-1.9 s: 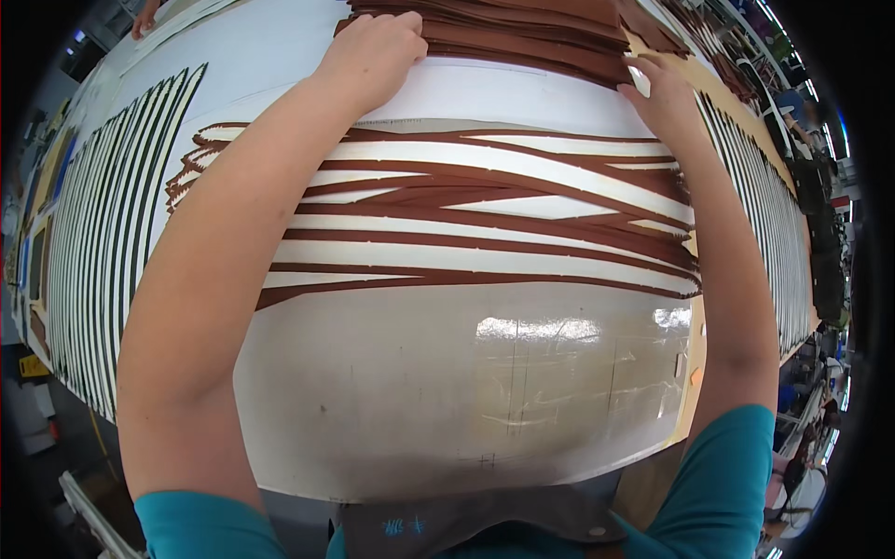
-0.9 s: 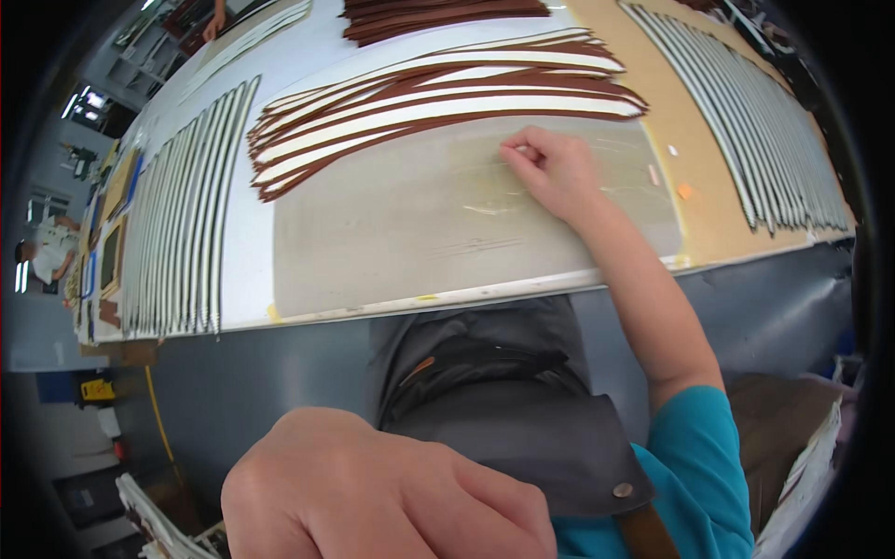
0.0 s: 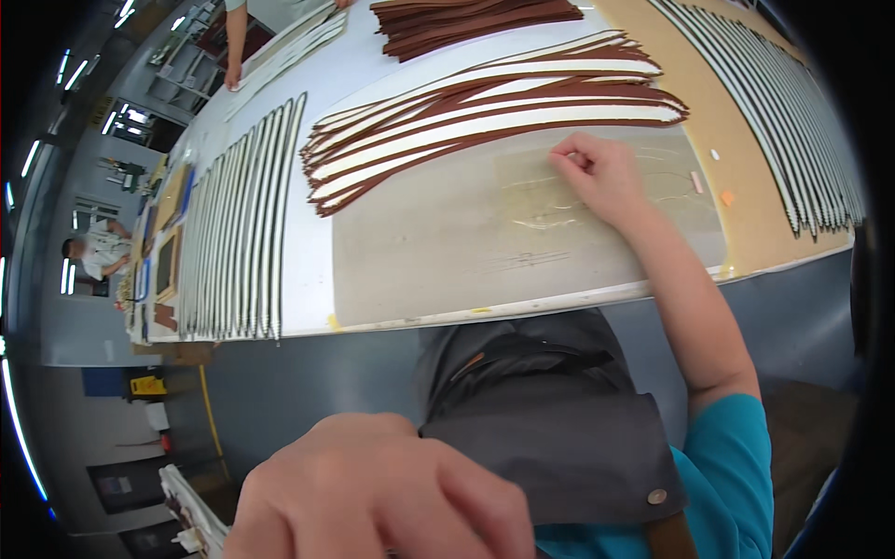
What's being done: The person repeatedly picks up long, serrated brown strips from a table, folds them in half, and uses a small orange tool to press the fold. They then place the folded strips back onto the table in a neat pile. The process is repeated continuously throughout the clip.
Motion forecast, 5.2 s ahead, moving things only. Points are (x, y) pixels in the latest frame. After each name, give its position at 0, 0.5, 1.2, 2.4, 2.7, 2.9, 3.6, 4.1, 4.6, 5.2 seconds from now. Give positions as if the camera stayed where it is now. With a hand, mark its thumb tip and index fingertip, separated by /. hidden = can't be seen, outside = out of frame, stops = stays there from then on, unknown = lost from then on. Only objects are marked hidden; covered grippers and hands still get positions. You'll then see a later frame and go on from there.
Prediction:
serrated brown strip with white centre: (482, 123) (482, 123) (482, 123) (520, 128) (521, 221) (524, 224) (559, 201) (553, 201) (565, 193) (569, 190)
right hand: (556, 157)/(559, 155) (554, 156)/(558, 153) (546, 158)/(550, 157) (578, 121)/(596, 108) (604, 200)/(608, 179) (665, 241)/(667, 210) (673, 226)/(681, 192) stops

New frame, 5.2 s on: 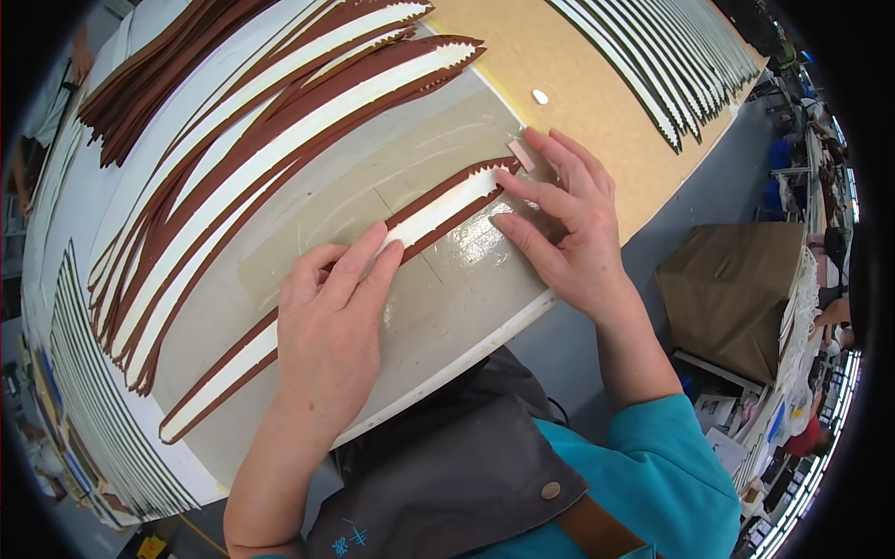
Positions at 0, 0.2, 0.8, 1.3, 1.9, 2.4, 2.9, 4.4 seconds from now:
serrated brown strip with white centre: (336, 275) (336, 276) (316, 300) (298, 316) (298, 310) (310, 306) (327, 289) (275, 327)
left hand: (366, 296)/(390, 249) (359, 299)/(387, 249) (366, 291)/(398, 246) (372, 283)/(405, 243) (389, 273)/(416, 236) (372, 282)/(396, 247) (371, 275)/(396, 245) (394, 263)/(405, 230)
right hand: (508, 222)/(502, 180) (508, 221)/(504, 179) (513, 213)/(506, 172) (519, 182)/(516, 140) (444, 207)/(447, 158) (509, 242)/(510, 194) (508, 233)/(515, 169) (432, 219)/(422, 218)

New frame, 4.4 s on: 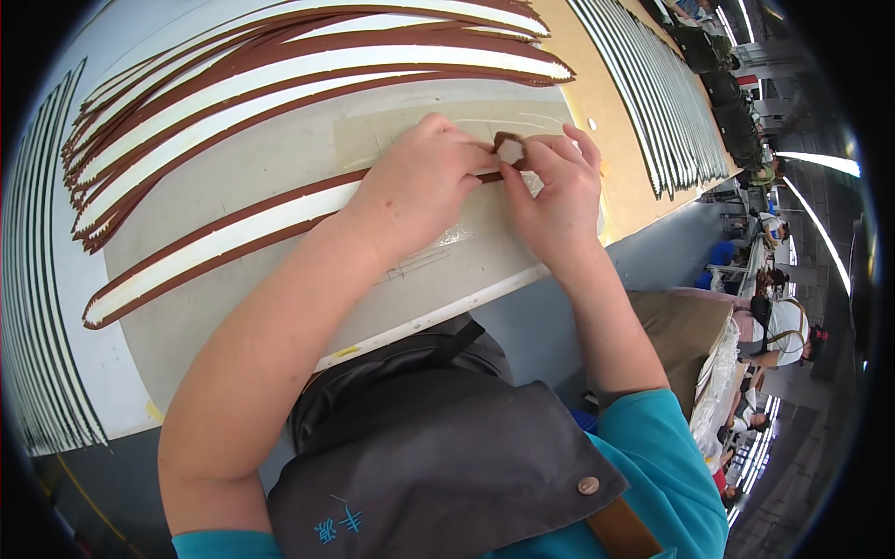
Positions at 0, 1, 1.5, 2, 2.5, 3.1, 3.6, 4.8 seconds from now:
serrated brown strip with white centre: (329, 201) (317, 204) (379, 174) (370, 184) (368, 182) (366, 186) (362, 188) (319, 207)
left hand: (471, 186)/(492, 163) (427, 186)/(460, 171) (422, 185)/(453, 166) (412, 201)/(428, 164) (413, 204)/(435, 164) (412, 185)/(439, 165) (416, 190)/(441, 164) (380, 230)/(399, 183)
right hand: (511, 165)/(509, 159) (485, 228)/(487, 159) (479, 226)/(483, 167) (485, 216)/(489, 166) (481, 224)/(488, 167) (482, 223)/(488, 169) (486, 221)/(487, 162) (485, 217)/(477, 164)

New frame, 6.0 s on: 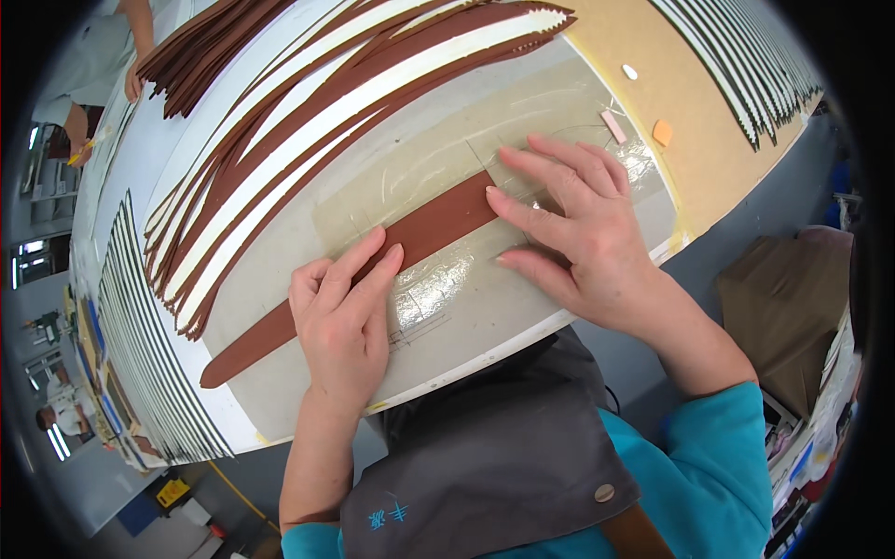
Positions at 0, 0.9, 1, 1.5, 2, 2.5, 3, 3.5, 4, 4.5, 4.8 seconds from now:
serrated brown strip with white centre: (357, 268) (327, 284) (324, 290) (321, 290) (324, 290) (358, 263) (320, 293) (317, 297) stops
small orange tool: (661, 133) (661, 133) (661, 133) (661, 133) (661, 133) (674, 123) (694, 139) (418, 204) (418, 209) (421, 203) (444, 239)
left hand: (379, 282)/(397, 253) (392, 313)/(386, 261) (393, 309)/(387, 259) (370, 293)/(386, 253) (368, 296)/(384, 255) (365, 294)/(380, 253) (373, 295)/(392, 252) (386, 293)/(397, 252) stops
right hand: (517, 259)/(495, 201) (532, 244)/(502, 194) (532, 243)/(504, 194) (529, 230)/(509, 187) (528, 232)/(506, 187) (691, 121)/(695, 107) (675, 125)/(688, 121) (398, 197)/(403, 188) (396, 201)/(403, 195) (396, 195)/(402, 190) (421, 234)/(425, 229)

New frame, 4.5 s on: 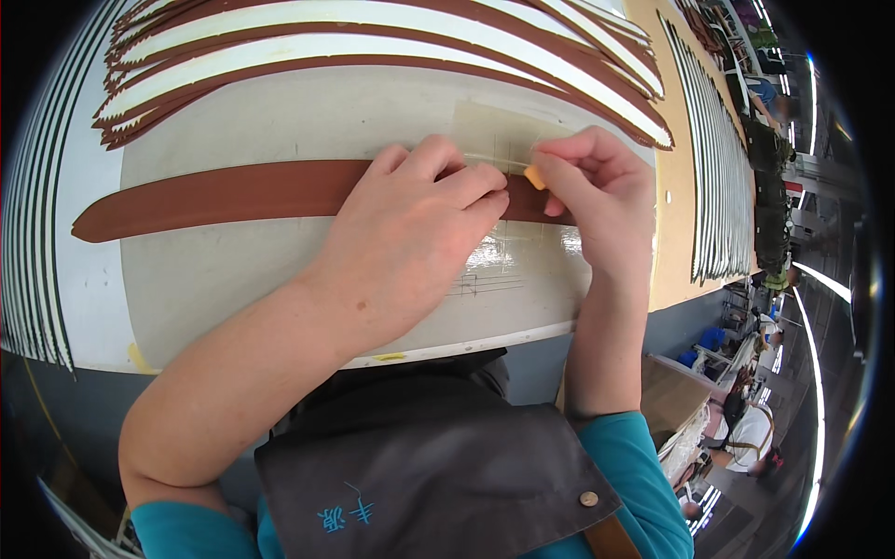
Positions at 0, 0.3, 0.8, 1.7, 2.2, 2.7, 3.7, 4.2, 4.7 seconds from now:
serrated brown strip with white centre: (350, 186) (346, 182) (343, 183) (486, 262) (341, 267) (209, 404) (534, 278) (500, 196) (531, 194)
small orange tool: (534, 176) (527, 217) (514, 221) (680, 239) stops
right hand: (537, 157)/(540, 157) (530, 201)/(537, 199) (518, 204)/(526, 206) (679, 227)/(683, 220) (574, 203)/(597, 181) (578, 172)/(603, 158) (575, 223)/(587, 183) (563, 282)/(595, 226) (594, 255)/(624, 216)

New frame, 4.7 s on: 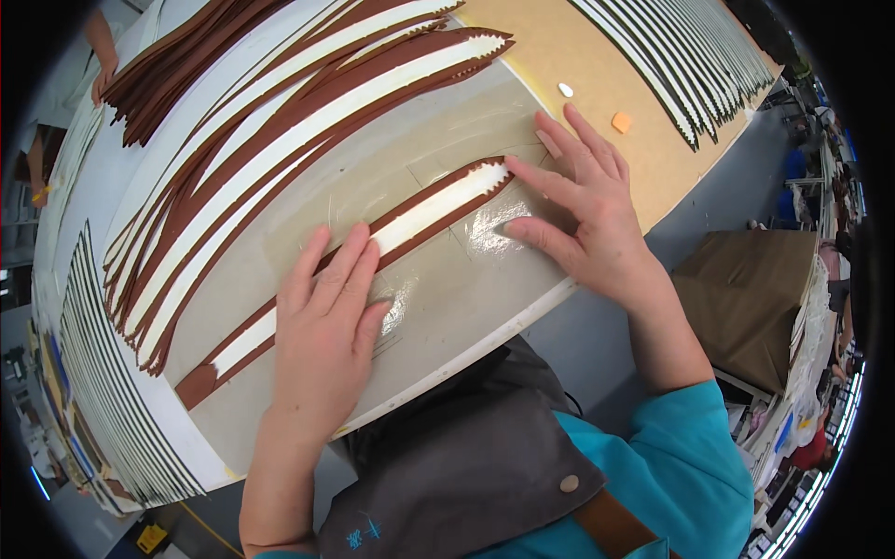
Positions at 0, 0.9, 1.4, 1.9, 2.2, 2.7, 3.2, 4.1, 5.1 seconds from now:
serrated brown strip with white centre: (343, 268) (367, 254) (339, 288) (306, 353) (258, 415) (276, 373) (253, 371) (346, 278) (342, 261)
left hand: (368, 307)/(371, 244) (387, 266)/(402, 231) (392, 256)/(404, 232) (386, 285)/(391, 231) unknown
right hand: (514, 228)/(514, 164) (534, 197)/(539, 152) (507, 211)/(501, 157) (512, 210)/(505, 157) (531, 189)/(532, 153) (547, 177)/(547, 161) (547, 175)/(544, 161) (549, 202)/(550, 166) (543, 202)/(541, 155)

